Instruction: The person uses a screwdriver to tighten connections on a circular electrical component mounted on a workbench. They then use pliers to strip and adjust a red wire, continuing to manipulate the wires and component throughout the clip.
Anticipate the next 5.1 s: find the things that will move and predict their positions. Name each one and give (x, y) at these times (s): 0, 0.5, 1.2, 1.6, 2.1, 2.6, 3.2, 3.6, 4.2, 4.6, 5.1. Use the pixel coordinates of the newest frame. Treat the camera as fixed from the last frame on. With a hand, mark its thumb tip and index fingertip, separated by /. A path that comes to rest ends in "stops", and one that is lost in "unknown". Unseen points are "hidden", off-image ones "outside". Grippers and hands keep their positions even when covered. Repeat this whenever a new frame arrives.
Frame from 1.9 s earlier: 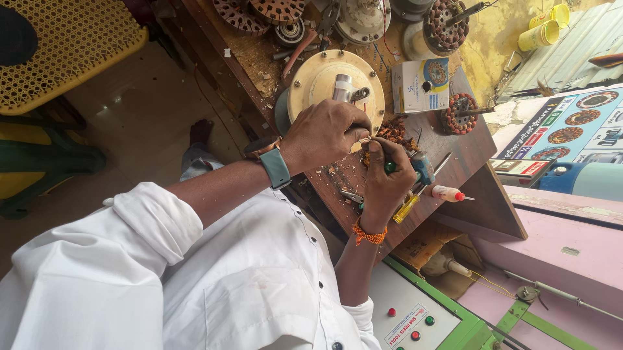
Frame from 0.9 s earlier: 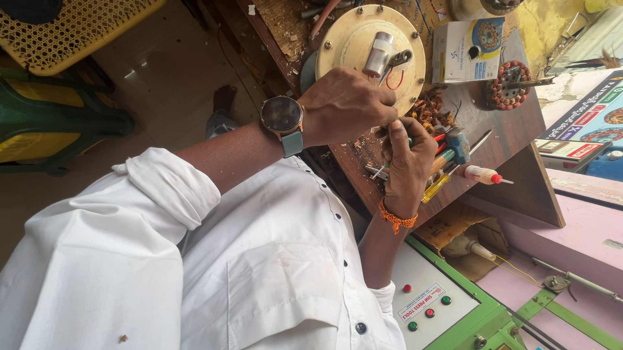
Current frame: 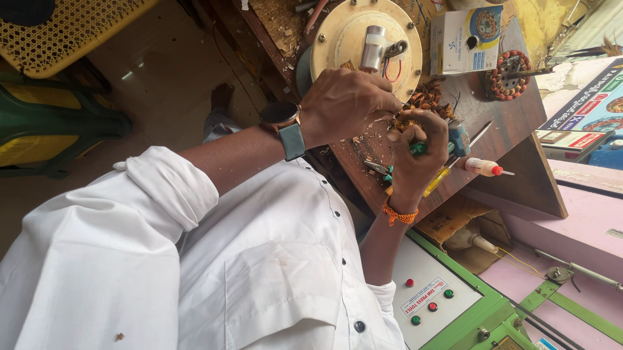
green-handled screwdriver: (417, 149) (402, 144) (409, 144) (400, 137) (398, 133) (402, 134) (410, 129) (400, 128) (409, 137) (388, 139) (425, 157)
thin blue, white and red wires: (389, 115) (385, 114) (382, 105) (377, 101) (379, 96) (384, 90) (392, 86) (384, 92) (399, 87) (400, 85) (394, 92)
left hand: (391, 117)/(394, 110) (380, 107)/(387, 106) (372, 103)/(384, 100) (366, 100)/(381, 94) (367, 102)/(378, 98) (367, 92)/(380, 89) (377, 87)/(380, 89) (370, 82)/(360, 90) (381, 102)/(381, 93) (378, 96)/(391, 88) (402, 80)/(390, 29)
right hand: (389, 126)/(414, 114) (390, 114)/(397, 114) (384, 115)/(399, 108) (384, 107)/(391, 103) (364, 117)/(390, 103) (384, 101)/(392, 96) (382, 101)/(401, 95) (386, 101)/(388, 100) (392, 103)/(400, 99) (394, 106)/(387, 109) (470, 143)/(450, 129)

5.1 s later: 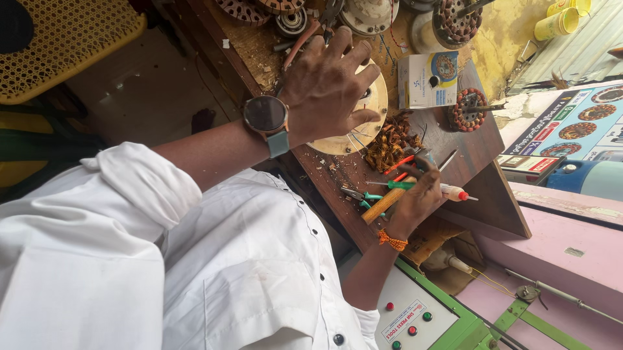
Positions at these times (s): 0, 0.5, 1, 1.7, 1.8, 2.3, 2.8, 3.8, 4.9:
green-handled screwdriver: (396, 185) (386, 210) (375, 141) (367, 141) (368, 143) (360, 144) (363, 136) (395, 154) (380, 118)
silver cylindrical capacitor with terminal block: (348, 89) (351, 93) (353, 97) (350, 93) (350, 94) (352, 91) (351, 91) (342, 103) hidden
thin blue, white and red wires: (356, 138) (356, 138) (356, 138) (356, 138) (356, 138) (356, 138) (356, 138) (356, 138) (364, 125)
left hand: (370, 118)/(357, 74) (357, 106)/(349, 86) (331, 95)/(359, 92) (336, 102)/(356, 86) (337, 98)/(358, 86) (337, 102)/(358, 88) (335, 99)/(355, 84) (348, 99)/(341, 77) (353, 91)/(364, 71)
right hand: (435, 173)/(417, 159) (399, 207)/(393, 197) (380, 143)/(381, 136) (360, 137)/(367, 134) (360, 138)/(369, 135) (351, 138)/(363, 137) (368, 133)/(364, 146) (375, 137)/(377, 136) (364, 105)/(364, 103)

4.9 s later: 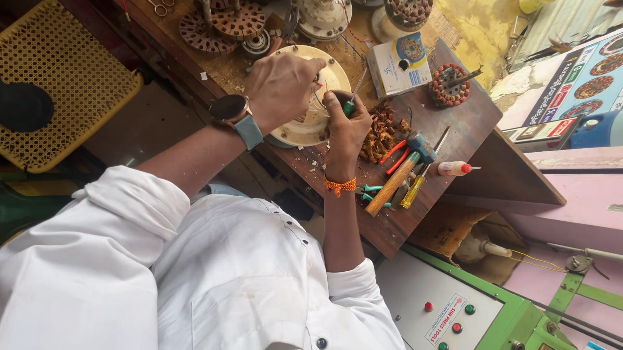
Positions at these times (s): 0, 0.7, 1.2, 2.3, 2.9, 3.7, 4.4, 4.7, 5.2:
green-handled screwdriver: (349, 104) (350, 105) (352, 106) (350, 102) (356, 133) (343, 120) (345, 122) (352, 118) (348, 117)
silver cylindrical capacitor with terminal block: hidden hidden (301, 112) (319, 83) stops
left hand: (314, 84)/(321, 64) (321, 82)/(320, 68) (318, 84)/(317, 67) (313, 110)/(321, 69) (305, 92)/(320, 75) (304, 96)/(320, 76) (303, 93)/(321, 77) (304, 91)/(322, 75) (309, 92)/(323, 77)
right hand: (331, 96)/(331, 94) (327, 98)/(328, 101) (327, 95)/(333, 92) (330, 93)/(337, 82) (361, 140)/(365, 130) (344, 123)/(347, 117) (345, 120)/(346, 113) (342, 110)/(355, 114) (340, 121)/(346, 109)

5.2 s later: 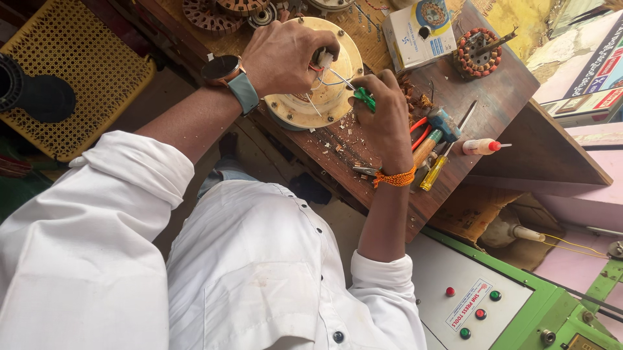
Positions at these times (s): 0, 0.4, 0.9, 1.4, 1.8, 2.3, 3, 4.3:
green-handled screwdriver: (360, 93) (359, 89) (347, 78) (352, 81) (353, 81) (381, 97) (418, 120) (365, 100)
thin blue, white and red wires: (329, 83) (326, 81) (322, 76) (319, 79) (317, 80) (314, 103) stops
left hand: (317, 68)/(332, 50) (320, 68)/(331, 52) (320, 79)/(329, 51) (325, 71)/(333, 44) (326, 80)/(332, 53) (314, 73)/(345, 35) (316, 74)/(337, 60) (318, 76)/(331, 59)
right hand: (351, 98)/(357, 84) (335, 81)/(334, 88) (330, 74)/(327, 79) (335, 75)/(330, 82) (336, 76)/(333, 81) (398, 81)/(387, 85) (417, 128)/(420, 108) (375, 100)/(387, 104)

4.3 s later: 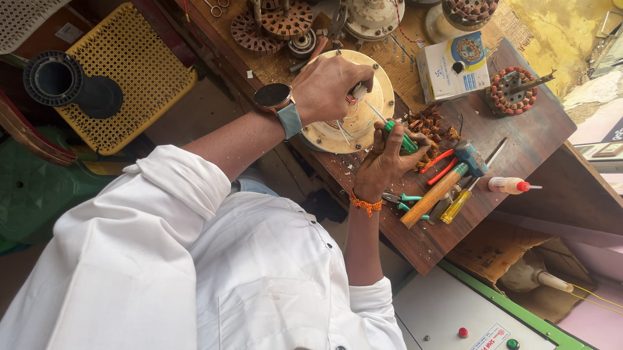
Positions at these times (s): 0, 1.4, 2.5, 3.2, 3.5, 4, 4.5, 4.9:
green-handled screwdriver: (392, 128) (395, 119) (397, 118) (398, 121) (398, 122) (404, 120) (412, 171) (376, 165)
silver cylindrical capacitor with terminal block: (358, 91) (357, 92) (359, 94) (359, 98) (360, 97) (361, 98) (334, 93) (336, 88)
left hand: (349, 102)/(364, 87) (348, 100)/(361, 86) (351, 106)/(364, 89) (353, 107)/(362, 94) (352, 106)/(363, 93) (353, 106)/(364, 91) (339, 113)/(359, 93) (332, 151)/(356, 135)
right hand: (402, 129)/(415, 134) (403, 113)/(428, 105) (403, 111)/(431, 104) (410, 114)/(433, 108) (405, 117)/(433, 108) (402, 122)/(441, 107) (403, 151)/(411, 136) (359, 146)/(364, 142)

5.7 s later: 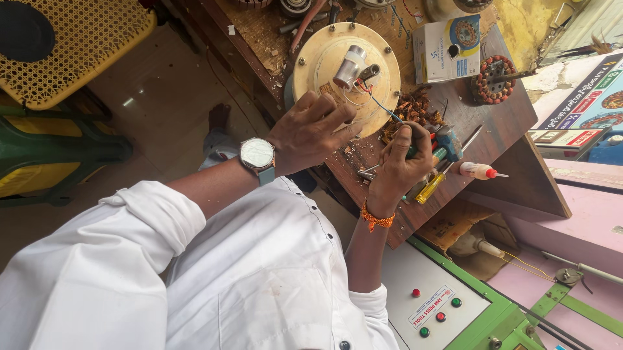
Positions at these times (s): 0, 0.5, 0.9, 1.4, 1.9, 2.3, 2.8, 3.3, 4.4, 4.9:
green-handled screwdriver: (410, 152) (398, 162) (398, 161) (395, 152) (391, 160) (395, 155) (392, 156) (370, 172) (384, 158) (359, 169)
thin blue, white and red wires: (380, 105) (373, 128) (375, 116) (374, 117) (379, 122) (382, 121) (380, 124) (366, 110) (373, 119) (359, 105)
left hand: (339, 132)/(355, 123) (364, 127)/(360, 120) (371, 138)/(368, 129) (368, 121)/(363, 113) (366, 120)/(373, 115) (366, 120)/(369, 117) (358, 127)/(365, 125) (365, 136)/(367, 133) (358, 118)/(367, 122) (356, 127)/(349, 129)
right hand: (406, 127)/(400, 126) (376, 137)/(394, 124) (387, 133)/(395, 133) (382, 125)/(386, 126) (382, 127)/(390, 121) (381, 124)/(388, 124) (378, 129)/(379, 129) (377, 133)/(368, 139) (354, 141)/(378, 127) (369, 140)/(361, 129)

